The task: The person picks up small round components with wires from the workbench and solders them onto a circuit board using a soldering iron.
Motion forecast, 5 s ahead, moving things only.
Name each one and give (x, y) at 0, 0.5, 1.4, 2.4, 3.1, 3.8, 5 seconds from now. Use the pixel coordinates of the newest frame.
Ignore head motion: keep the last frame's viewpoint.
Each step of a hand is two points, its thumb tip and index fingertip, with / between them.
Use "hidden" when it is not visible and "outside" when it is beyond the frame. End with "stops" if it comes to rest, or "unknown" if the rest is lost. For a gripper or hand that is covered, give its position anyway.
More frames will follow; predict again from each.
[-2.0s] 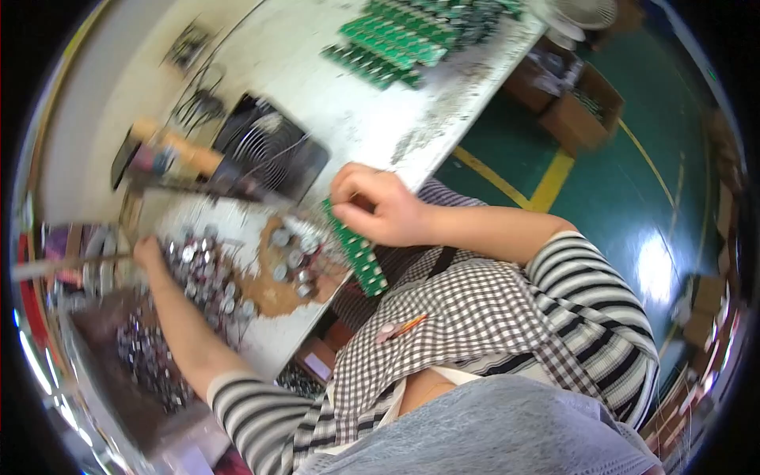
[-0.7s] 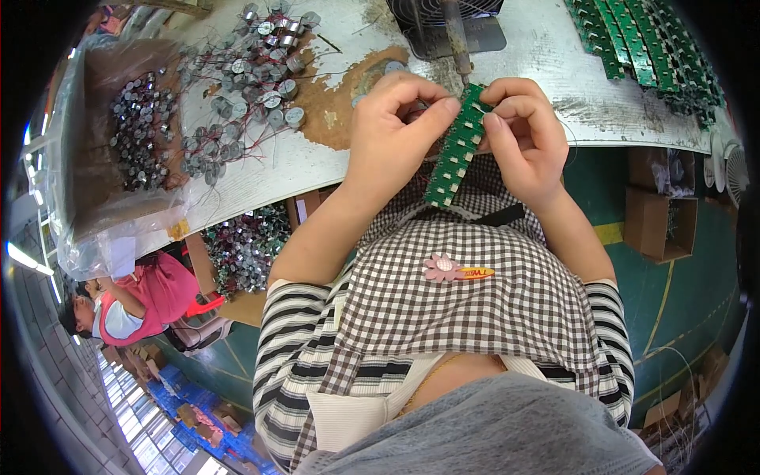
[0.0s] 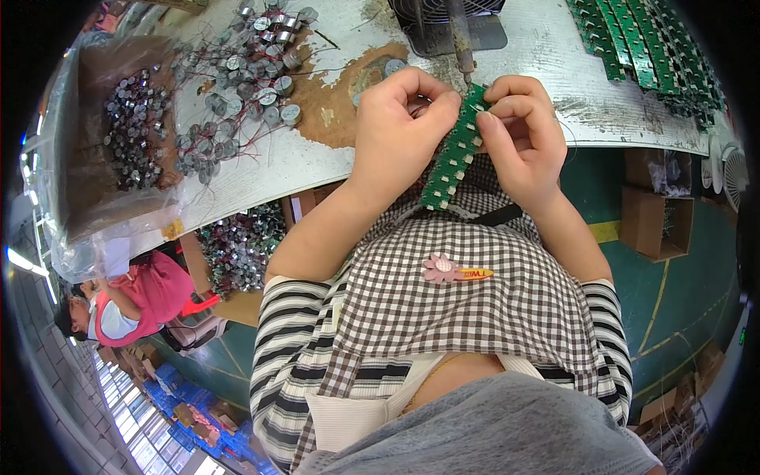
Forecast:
green circuit board strip: (456, 148) (451, 149) (459, 151) (359, 162) (331, 136) (321, 127) (332, 126)
left hand: (454, 99)/(450, 101) (455, 94)/(451, 98) (393, 83)/(370, 44) (304, 134)/(317, 133) (309, 119)/(324, 108) (304, 103)/(321, 105) (335, 137)/(366, 142)
right hand: (481, 117)/(489, 113) (479, 106)/(488, 102) (490, 99)/(498, 100) (352, 137)/(355, 129) (354, 127)/(356, 125) (336, 135)/(342, 130) (363, 134)/(368, 133)

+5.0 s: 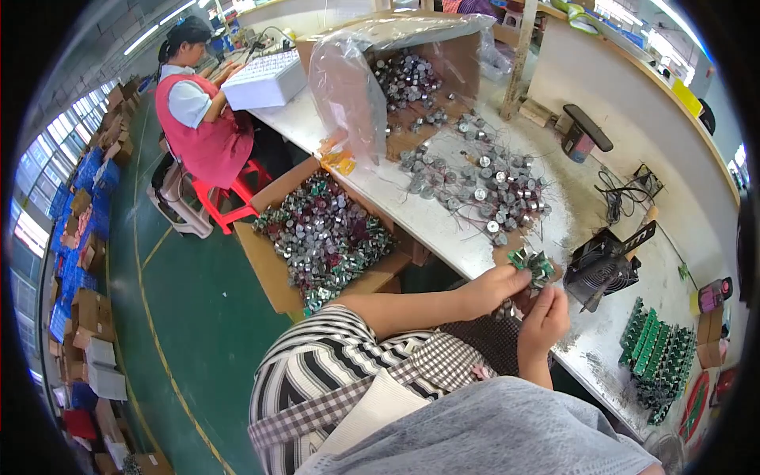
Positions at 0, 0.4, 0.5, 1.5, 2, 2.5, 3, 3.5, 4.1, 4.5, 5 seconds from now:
green circuit board strip: (530, 271) (451, 244) (448, 244) (426, 229) (432, 231) (448, 234) (372, 214) (271, 208) hidden hidden hidden
left hand: (527, 276)/(529, 292) (456, 250)/(459, 264) (452, 248)/(454, 263) (432, 234)/(435, 243) (438, 236)/(441, 244) (455, 239)/(462, 250) (374, 219)/(382, 228) (286, 199)/(291, 197) (315, 171)/(313, 171) (504, 332)/(500, 329) (532, 295)/(526, 307)
right hand: (539, 288)/(535, 289) (504, 310)/(509, 299) (501, 322)/(507, 311) (499, 337)/(509, 329) (512, 336)/(518, 328) (527, 331)/(530, 323) (532, 320)/(534, 314) (539, 318)/(540, 310) (534, 321)/(537, 308) (514, 329)/(526, 308) (600, 366)/(605, 369)

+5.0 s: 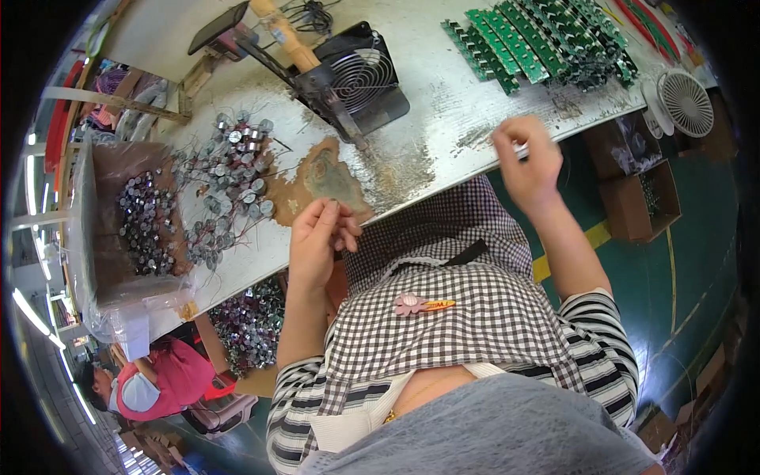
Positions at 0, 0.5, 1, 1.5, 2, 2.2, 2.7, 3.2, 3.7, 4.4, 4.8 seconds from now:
green circuit board strip: (468, 50) (469, 54) (408, 166) (419, 141) (413, 121) (415, 120) (415, 119) (409, 122) (400, 118) (391, 125) (392, 118)
round metal component with wires: hidden hidden hidden hidden hidden hidden hidden hidden (349, 243) (347, 205) (347, 184)
left hand: (336, 204)/(351, 213) (352, 216)/(363, 222) (403, 194)/(411, 207) (270, 182)/(250, 172) (251, 156)/(238, 147) (226, 154)/(216, 144) (231, 121)/(233, 131) (171, 127)/(173, 123) (347, 194)/(354, 196) (370, 171)/(373, 177) (371, 162)/(371, 172)
right hand: (493, 137)/(502, 135) (474, 90)/(469, 83) (433, 209)/(440, 198) (448, 176)/(449, 181) (438, 150)/(440, 155) (438, 150)/(440, 155) (436, 152)/(438, 158) (431, 155)/(434, 159) (413, 169)/(419, 167) (410, 178)/(415, 173) (405, 167)/(411, 163)

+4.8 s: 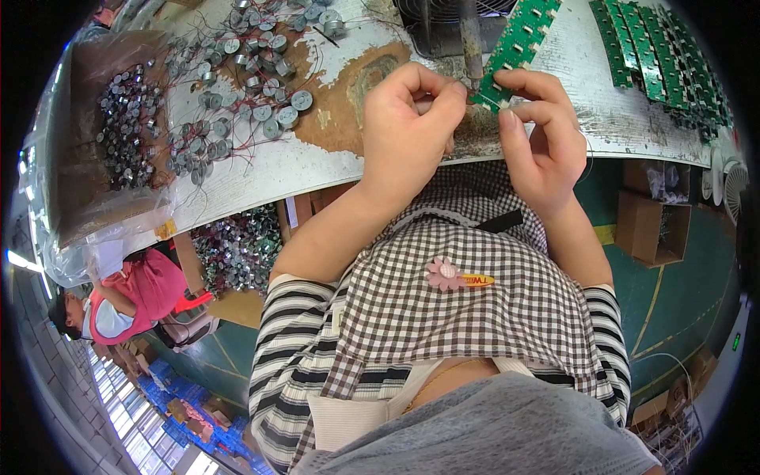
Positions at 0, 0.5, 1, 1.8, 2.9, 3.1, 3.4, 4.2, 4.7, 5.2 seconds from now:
green circuit board strip: (514, 50) (514, 56) (514, 64) (511, 61) (501, 81) (507, 81) (498, 77) (503, 74) (506, 73) (504, 66)
round metal component with wires: (424, 107) (426, 142) (427, 176) hidden (372, 76) stops
thin solder wire: (496, 106) (495, 111) (500, 122) (491, 112) (496, 110) (504, 118) (484, 116) (492, 114) (490, 119) (490, 102)
left hand: (461, 90)/(454, 101) (460, 94)/(452, 103) (462, 110)/(454, 113) (463, 106)/(453, 106) (318, 13)/(316, 6) (342, 58)/(343, 59) (435, 121)/(437, 127) (459, 103)/(460, 104) (463, 107)/(460, 108) (464, 101)/(459, 103)
right hand: (503, 113)/(516, 112) (501, 120)/(514, 119) (500, 128)/(514, 130) (495, 122)/(506, 121) (506, 114)/(506, 114) (508, 121)/(512, 119) (493, 124)/(500, 122) (499, 119)/(509, 119) (498, 121)/(508, 121) (497, 111)/(507, 111)

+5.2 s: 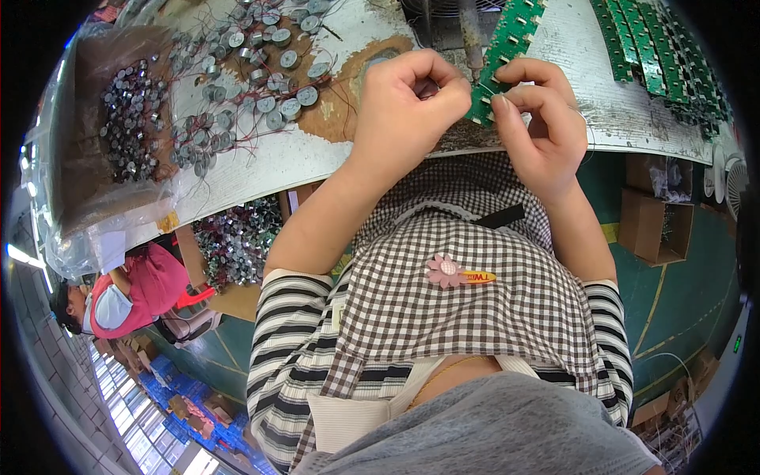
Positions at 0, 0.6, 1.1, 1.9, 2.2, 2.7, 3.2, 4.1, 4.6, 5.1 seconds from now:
green circuit board strip: (505, 57) (502, 82) (494, 83) (492, 80) (494, 81) (493, 81) (494, 77) (496, 71) (502, 95) (487, 93)
round metal component with wires: hidden (429, 80) (367, 89) stops
round metal component with wires: hidden hidden hidden hidden hidden (400, 144) hidden hidden (439, 114) (398, 103)
thin solder wire: (490, 93) (515, 91) (505, 89) (487, 101) (492, 99) (489, 99) (490, 101) (486, 87) (513, 93) (507, 95)
left hand: (465, 91)/(460, 94) (444, 86)/(437, 73) (301, 80)/(296, 71) (444, 106)/(444, 102) (420, 83)/(409, 72) (437, 88)/(434, 88) (460, 91)/(455, 95) (464, 91)/(457, 89) (468, 111)/(461, 104) (302, 55)/(295, 50)
right hand: (498, 101)/(508, 102) (524, 96)/(521, 95) (517, 92)/(514, 91) (496, 109)/(502, 108) (499, 106)/(507, 108) (497, 106)/(505, 108) (497, 109)/(504, 108) (494, 98)/(502, 97) (520, 95)/(524, 95) (517, 96)/(518, 98)

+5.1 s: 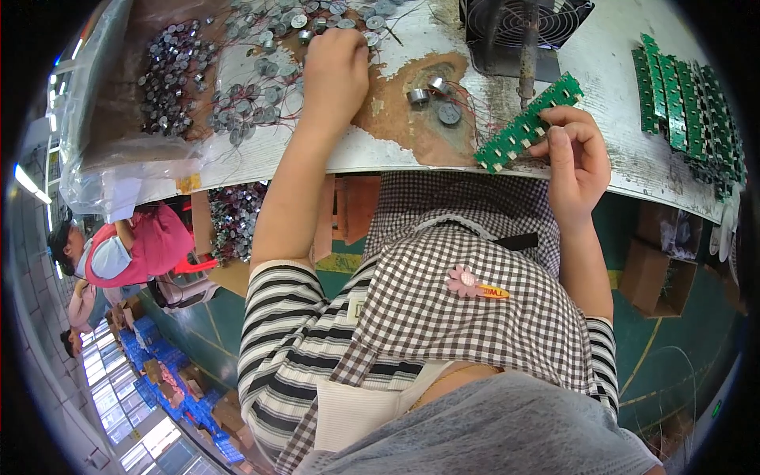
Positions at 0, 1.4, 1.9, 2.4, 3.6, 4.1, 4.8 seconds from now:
green circuit board strip: (530, 122) (533, 118) (531, 124) (532, 120) (517, 138) stops
round metal component with wires: hidden hidden (475, 129) hidden (456, 117) stops
thin solder wire: (547, 127) (530, 122) (530, 133) (528, 120) (547, 121) stops
left hand: (366, 50)/(360, 43) (508, 110)/(497, 116) (510, 126)/(501, 127) (511, 126)/(502, 125) outside outside outside
right hand: (555, 130)/(556, 132) (537, 132)/(545, 132) (537, 141)/(544, 141) (534, 130)/(541, 130) (556, 125)/(555, 129) stops

